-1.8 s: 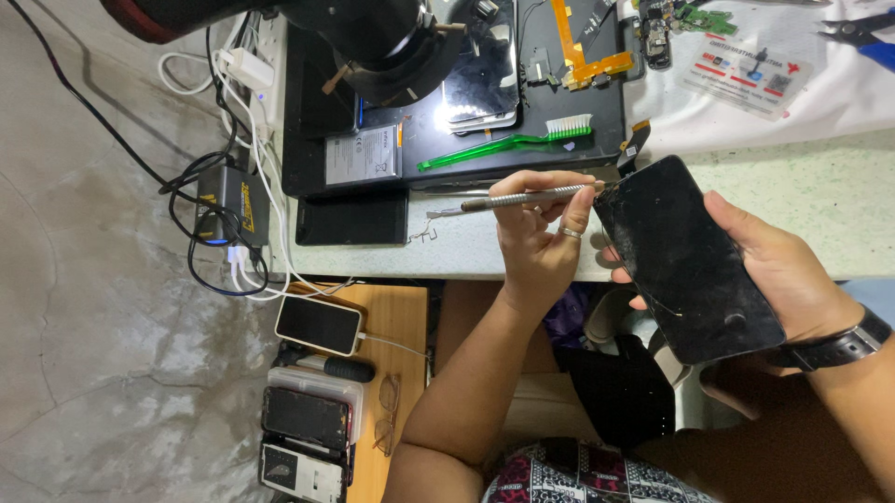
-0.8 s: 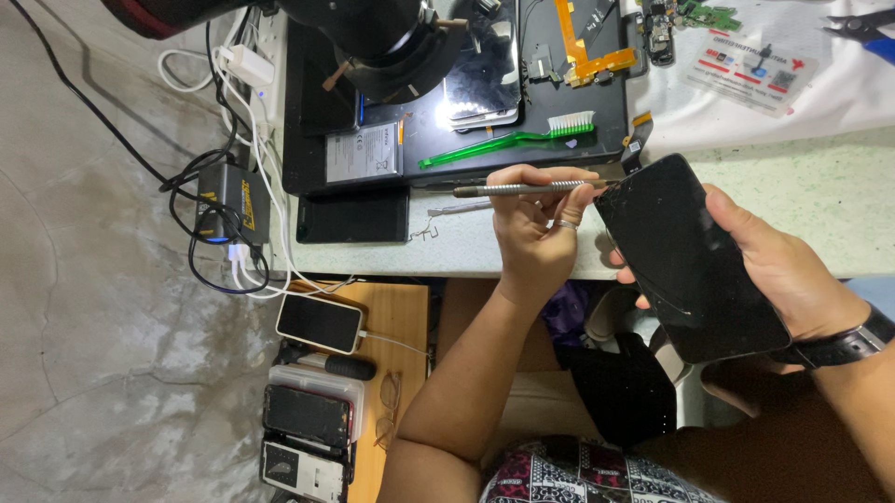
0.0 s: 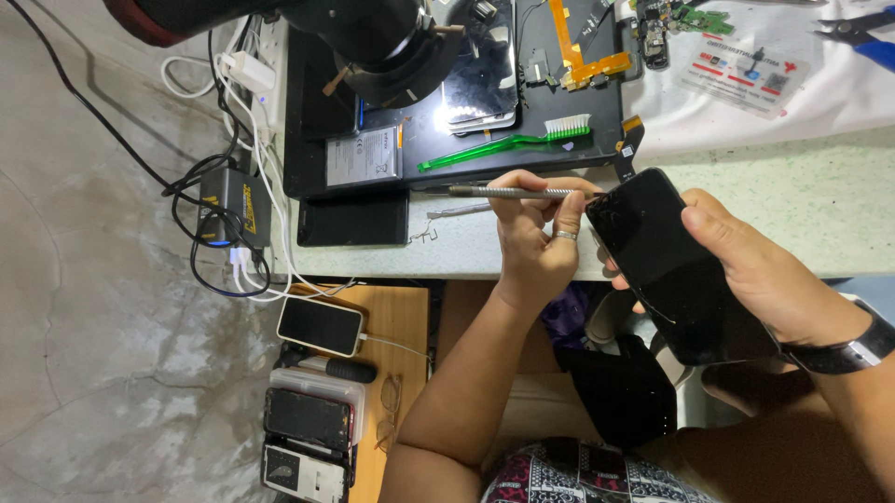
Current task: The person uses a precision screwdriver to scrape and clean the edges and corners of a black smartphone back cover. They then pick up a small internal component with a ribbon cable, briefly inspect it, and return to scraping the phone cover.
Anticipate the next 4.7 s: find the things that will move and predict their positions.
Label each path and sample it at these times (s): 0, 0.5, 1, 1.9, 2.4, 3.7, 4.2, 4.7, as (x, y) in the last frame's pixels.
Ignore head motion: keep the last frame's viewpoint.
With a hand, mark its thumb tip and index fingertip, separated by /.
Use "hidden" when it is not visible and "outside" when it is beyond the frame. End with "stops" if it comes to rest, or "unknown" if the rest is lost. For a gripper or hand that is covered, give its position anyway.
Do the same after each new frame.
silver precision screwdriver: (523, 193) (523, 193) (530, 209) (524, 178) (535, 220) (525, 189) (523, 180) (520, 197)
left hand: (580, 198)/(544, 187) (580, 198)/(544, 188) (583, 205)/(549, 201) (566, 190)/(536, 169) (591, 207)/(553, 205) (577, 198)/(542, 181) (566, 192)/(538, 173) (578, 202)/(544, 189)

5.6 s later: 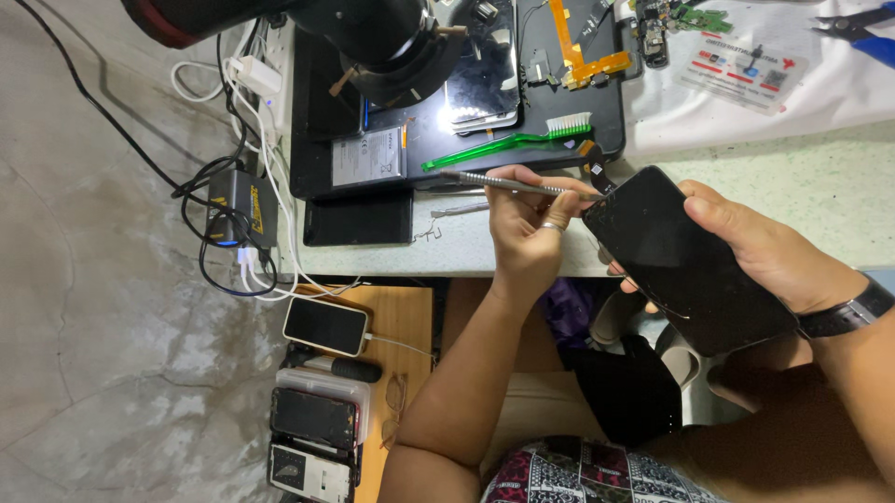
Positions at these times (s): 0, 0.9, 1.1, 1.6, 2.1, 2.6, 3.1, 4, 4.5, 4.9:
silver precision screwdriver: (522, 187) (522, 223) (529, 227) (551, 248) (544, 233) (530, 210) (521, 200) (526, 207) (521, 180) (555, 241)
left hand: (569, 194)/(536, 180) (582, 208)/(547, 209) (586, 208)/(553, 210) (600, 217)/(569, 218) (594, 208)/(564, 209) (587, 202)/(553, 196) (579, 200)/(544, 189) (584, 200)/(550, 193) (571, 191)/(539, 172) (599, 213)/(573, 213)
right hand: (690, 192)/(625, 214) (690, 195)/(626, 196) (694, 197)/(631, 198) (691, 192)/(635, 192) (694, 194)/(628, 208) (690, 192)/(626, 202) (693, 197)/(625, 214) (695, 197)/(632, 206) (693, 199)/(628, 202) (692, 192)/(623, 209)

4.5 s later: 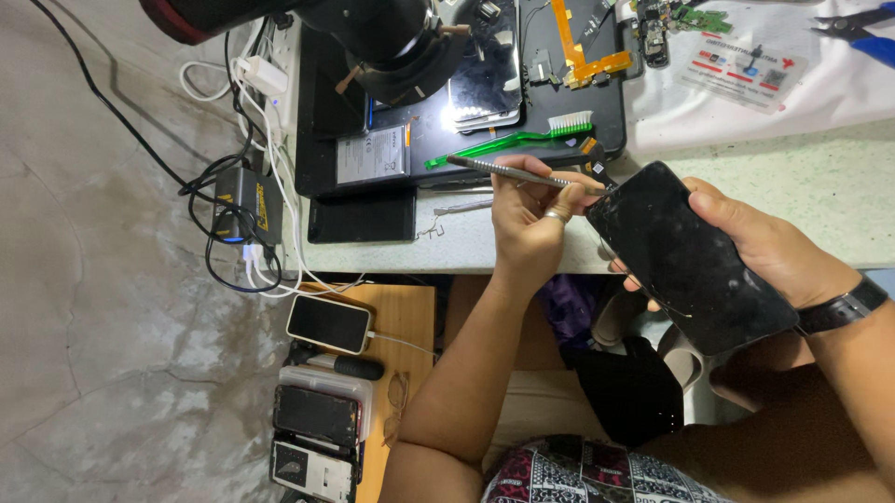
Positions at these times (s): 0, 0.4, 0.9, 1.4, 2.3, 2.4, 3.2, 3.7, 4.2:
silver precision screwdriver: (526, 176) (559, 236) (521, 170) (526, 202) (530, 221) (531, 221) (531, 195) (525, 177) (533, 167)
left hand: (576, 187)/(544, 168) (604, 208)/(578, 208) (571, 181)/(540, 164) (591, 196)/(556, 189) (591, 207)/(558, 198) (592, 207)/(560, 201) (588, 198)/(557, 186) (577, 196)/(546, 171) (569, 184)/(546, 161)

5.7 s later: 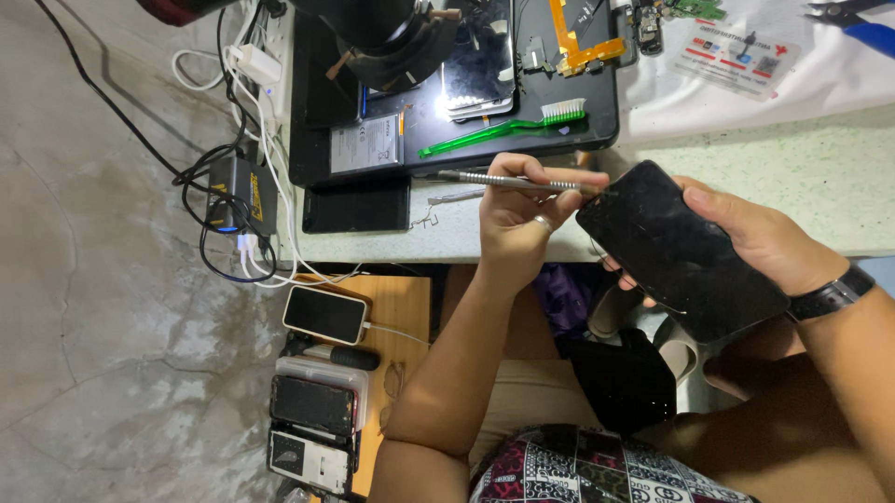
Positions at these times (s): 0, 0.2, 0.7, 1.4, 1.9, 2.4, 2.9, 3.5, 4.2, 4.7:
silver precision screwdriver: (515, 182) (507, 191) (507, 201) (509, 192) (514, 170) (515, 189) (534, 215) (582, 252) (516, 165) (521, 157)
left hand: (572, 195)/(542, 175) (557, 209)/(527, 186) (568, 198)/(538, 184) (566, 196)/(535, 182) (554, 182)/(529, 165) (573, 191)/(541, 180) (584, 201)/(556, 195) (606, 210)/(590, 218) (570, 176)/(540, 158) (564, 169)/(538, 153)

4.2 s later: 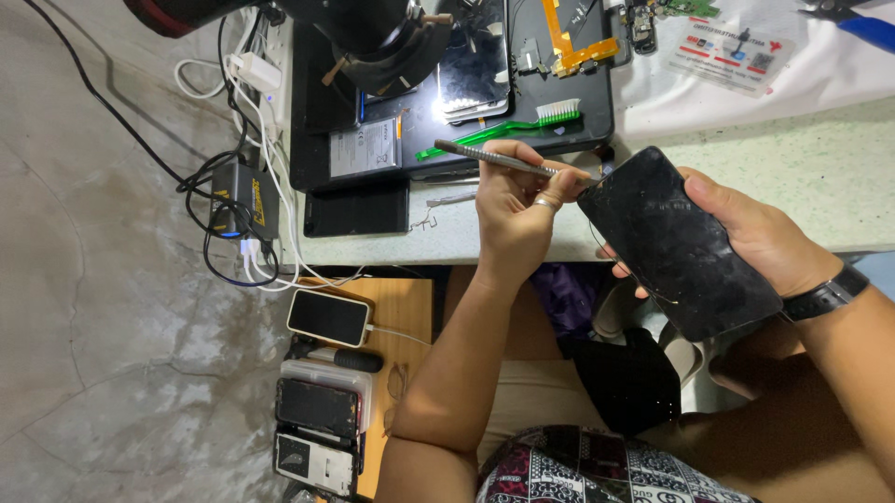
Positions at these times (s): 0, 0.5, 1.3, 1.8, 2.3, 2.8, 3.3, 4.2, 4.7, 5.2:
silver precision screwdriver: (512, 163) (517, 156) (550, 132) (532, 142) (521, 147) (533, 208) (560, 257) (565, 263) (562, 253) (550, 227)
left hand: (566, 174)/(535, 156) (560, 167)/(534, 152) (575, 175)/(563, 144) (566, 164)/(545, 139) (573, 160)/(543, 141) (588, 188)/(558, 185) (605, 201)/(577, 218) (606, 206)/(581, 225) (590, 207)/(576, 211) (589, 198)/(571, 196)
right hand: (696, 179)/(621, 198) (692, 178)/(623, 195) (680, 190)/(618, 211) (694, 181)/(625, 194) (698, 168)/(618, 195) (699, 167)/(626, 190) (708, 175)/(629, 188) (706, 181)/(630, 184) (697, 185)/(625, 193) (692, 184)/(630, 192)

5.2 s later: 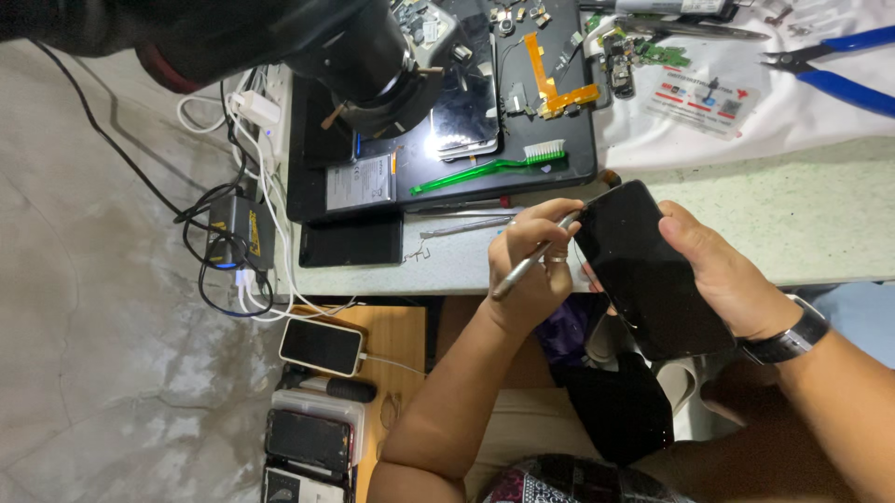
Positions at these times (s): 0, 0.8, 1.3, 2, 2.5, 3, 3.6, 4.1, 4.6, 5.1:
black smartphone panel with ribbon cable: (653, 271) (651, 274) (653, 271) (662, 259) (660, 253) stops
silver precision screwdriver: (536, 254) (508, 202) (510, 232) (493, 217) (508, 220) (514, 223) (509, 223) (511, 220) (506, 210) (512, 212)
left hand: (572, 227)/(554, 225) (562, 209)/(536, 198) (561, 221)/(534, 213) (542, 210)/(514, 204) (568, 205)/(533, 199) (572, 204)/(541, 198) (566, 205)/(535, 199) (573, 204)/(541, 197) stops
right hand: (665, 214)/(610, 220) (666, 218)/(602, 225) (671, 209)/(602, 227) (688, 195)/(615, 213) (701, 192)/(616, 206) (700, 193)/(616, 204) (704, 195)/(615, 203) stops

